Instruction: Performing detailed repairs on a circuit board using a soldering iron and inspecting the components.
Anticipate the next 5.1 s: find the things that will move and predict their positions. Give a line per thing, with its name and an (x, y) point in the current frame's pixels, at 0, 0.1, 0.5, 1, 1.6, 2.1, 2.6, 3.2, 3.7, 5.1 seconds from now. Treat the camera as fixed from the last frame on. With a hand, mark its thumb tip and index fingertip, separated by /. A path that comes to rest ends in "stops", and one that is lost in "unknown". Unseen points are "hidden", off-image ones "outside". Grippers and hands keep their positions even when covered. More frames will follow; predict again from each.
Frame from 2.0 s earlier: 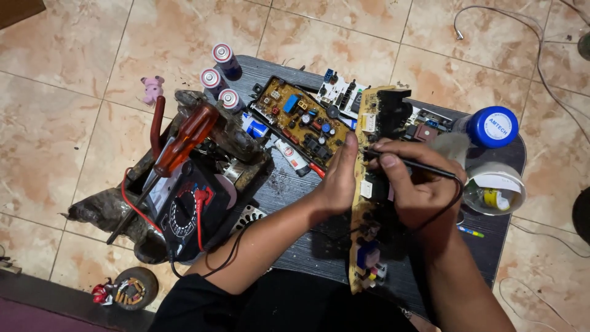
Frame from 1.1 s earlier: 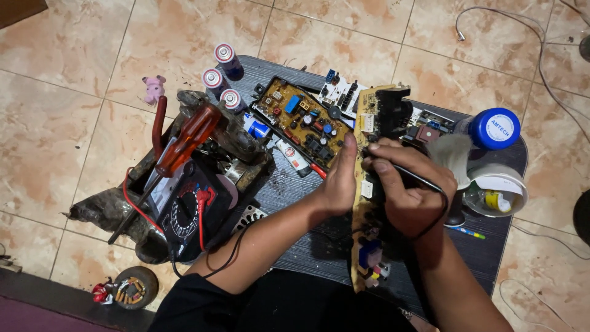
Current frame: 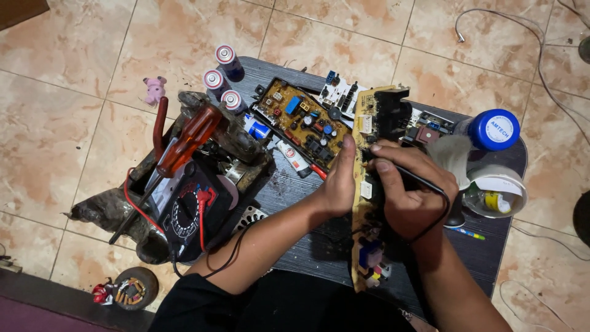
black multimeter probe: (406, 172) (408, 171) (430, 171) (450, 169) (424, 161) (431, 159) (430, 159) (433, 158) (426, 160) (432, 160)
left hand: (353, 137)/(366, 127) (350, 139)/(360, 131) (352, 150)/(367, 137) (352, 136)/(360, 126) (357, 143)/(373, 134) (361, 146)/(385, 150) (361, 145)/(382, 137) (355, 147)/(365, 139) (367, 144)/(383, 134) (353, 150)/(374, 134)
right hand: (384, 152)/(375, 152) (385, 153)/(376, 153) (399, 152)/(392, 151) (429, 162)/(427, 148) (403, 149)/(396, 151) (409, 145)/(402, 149) (406, 146)/(398, 150) (410, 145)/(400, 147) (401, 147)/(396, 148) (403, 146)/(398, 148)

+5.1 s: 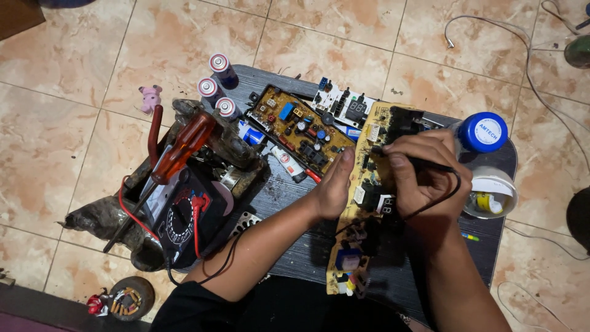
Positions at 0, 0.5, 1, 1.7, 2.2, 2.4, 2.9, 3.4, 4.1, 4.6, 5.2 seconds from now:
black multimeter probe: (419, 162) (415, 162) (414, 162) (418, 163) (416, 165) (414, 165) (413, 167) (423, 166) (414, 175) (411, 177) (417, 168)
left hand: (345, 154)/(366, 138) (347, 155)/(361, 141) (351, 163)/(364, 149) (341, 168)/(361, 158) (345, 167)/(364, 155) (344, 166)/(363, 153) (350, 166)/(368, 150) (342, 159)/(359, 142) stops
right hand: (391, 149)/(386, 151) (390, 151)/(384, 152) (392, 149)/(385, 149) (393, 151)/(388, 153) (392, 154)/(389, 157) (387, 156)/(384, 155) (390, 155)/(384, 157) (395, 153)/(388, 155) (382, 163)/(377, 166) (381, 165)/(374, 169) (392, 153)/(387, 154)

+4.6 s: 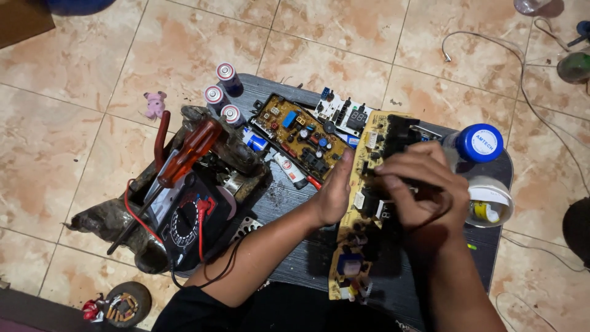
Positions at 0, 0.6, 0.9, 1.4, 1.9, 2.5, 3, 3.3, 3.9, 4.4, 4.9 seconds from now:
black multimeter probe: (412, 183) (417, 174) (417, 172) (421, 169) (420, 173) (399, 185) (393, 187) (395, 181) (399, 179) (403, 182) (397, 189)
left hand: (342, 163)/(359, 144) (344, 164)/(358, 147) (347, 160)/(372, 150) (355, 151)/(363, 146) (340, 154)/(352, 145) (338, 148)/(351, 142) (338, 150)/(352, 142) (335, 151)/(343, 142) (338, 153)/(345, 143) (345, 155)/(366, 143) (338, 158)/(350, 128)
right hand: (382, 171)/(376, 174) (393, 159)/(389, 160) (392, 158)/(386, 160) (394, 157)/(387, 161) (396, 160)/(390, 163) (379, 175)/(374, 167) (372, 174)/(369, 170) (369, 165)/(367, 165) (368, 166)/(370, 168) (371, 172)/(371, 172) (367, 177)/(363, 176)

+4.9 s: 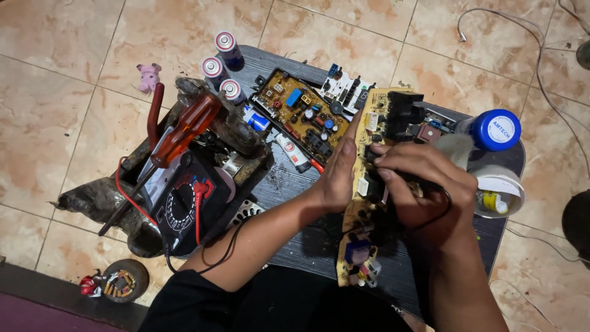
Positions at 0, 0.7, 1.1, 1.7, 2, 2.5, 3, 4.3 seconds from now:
long yellow circuit board: (372, 187) (372, 188) (373, 186) (374, 188) (374, 187) (372, 189) (286, 149) (383, 222)
black multimeter probe: (412, 178) (416, 166) (412, 166) (418, 165) (420, 164) (430, 174) outside outside
left hand: (347, 142)/(359, 110) (351, 148)/(363, 111) (352, 145)/(360, 110) (353, 148)/(361, 110) (350, 145)/(360, 112) (350, 144)/(374, 113) (262, 145)/(315, 125) (351, 262)/(397, 196)
right hand: (379, 164)/(376, 163) (388, 151)/(387, 151) (387, 151)/(381, 154) (395, 150)/(390, 151) (394, 150)/(391, 152) (405, 154)/(398, 155) (431, 211)/(425, 173) (476, 196)/(507, 183)

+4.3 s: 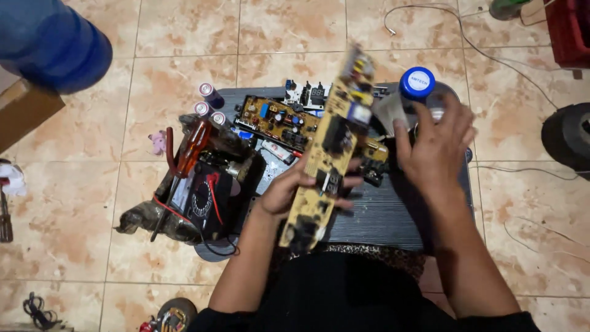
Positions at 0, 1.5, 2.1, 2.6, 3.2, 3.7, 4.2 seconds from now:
long yellow circuit board: (330, 155) (308, 125) (302, 131) (273, 135) (275, 146) (301, 84) (295, 72)
black multimeter probe: (343, 211) (343, 211) (343, 211) (343, 211) (333, 183) (385, 71) (342, 48)
white-bristled brush with black handle: (395, 124) (354, 167) (404, 104) (384, 112) stops
left hand: (314, 185)/(337, 138) (287, 133)/(293, 112) (266, 133)/(314, 122) (232, 138)/(290, 130) (228, 154)/(274, 122) (262, 64)/(322, 59) (264, 68)/(308, 55)
right hand: (398, 123)/(416, 107) (354, 183)/(346, 176) (407, 124)/(407, 112) (324, 178)/(337, 160) (363, 177)/(361, 173) (415, 80)/(413, 33) (388, 38)/(353, 63)

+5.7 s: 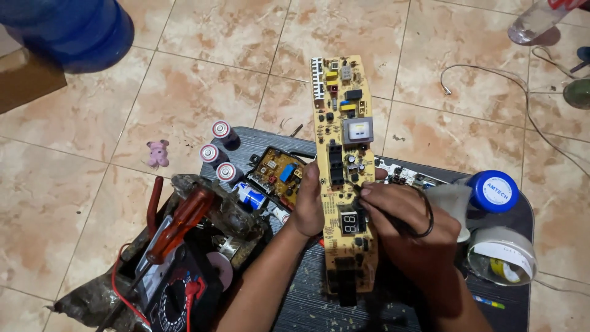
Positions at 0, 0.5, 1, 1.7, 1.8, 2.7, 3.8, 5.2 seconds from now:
long yellow circuit board: (347, 177) (348, 177) (346, 176) (347, 177) (346, 177) (355, 182) (352, 185) (359, 182)
black multimeter probe: (391, 217) (394, 222) (386, 227) (387, 227) (387, 227) (397, 213) (391, 219) (412, 208)
left hand: (311, 167)/(369, 157) (312, 171)/(370, 160) (311, 172)/(371, 161) (309, 170)/(370, 160) (309, 172)/(370, 160) (310, 171)/(366, 154) (302, 166)/(360, 141) (314, 168)/(359, 149)
right hand: (360, 204)/(365, 196) (369, 202)/(367, 193) (362, 201)/(363, 194) (370, 206)/(363, 192) (367, 204)/(364, 190) (376, 201)/(375, 190) (374, 206)/(369, 191) (392, 200)/(385, 191)

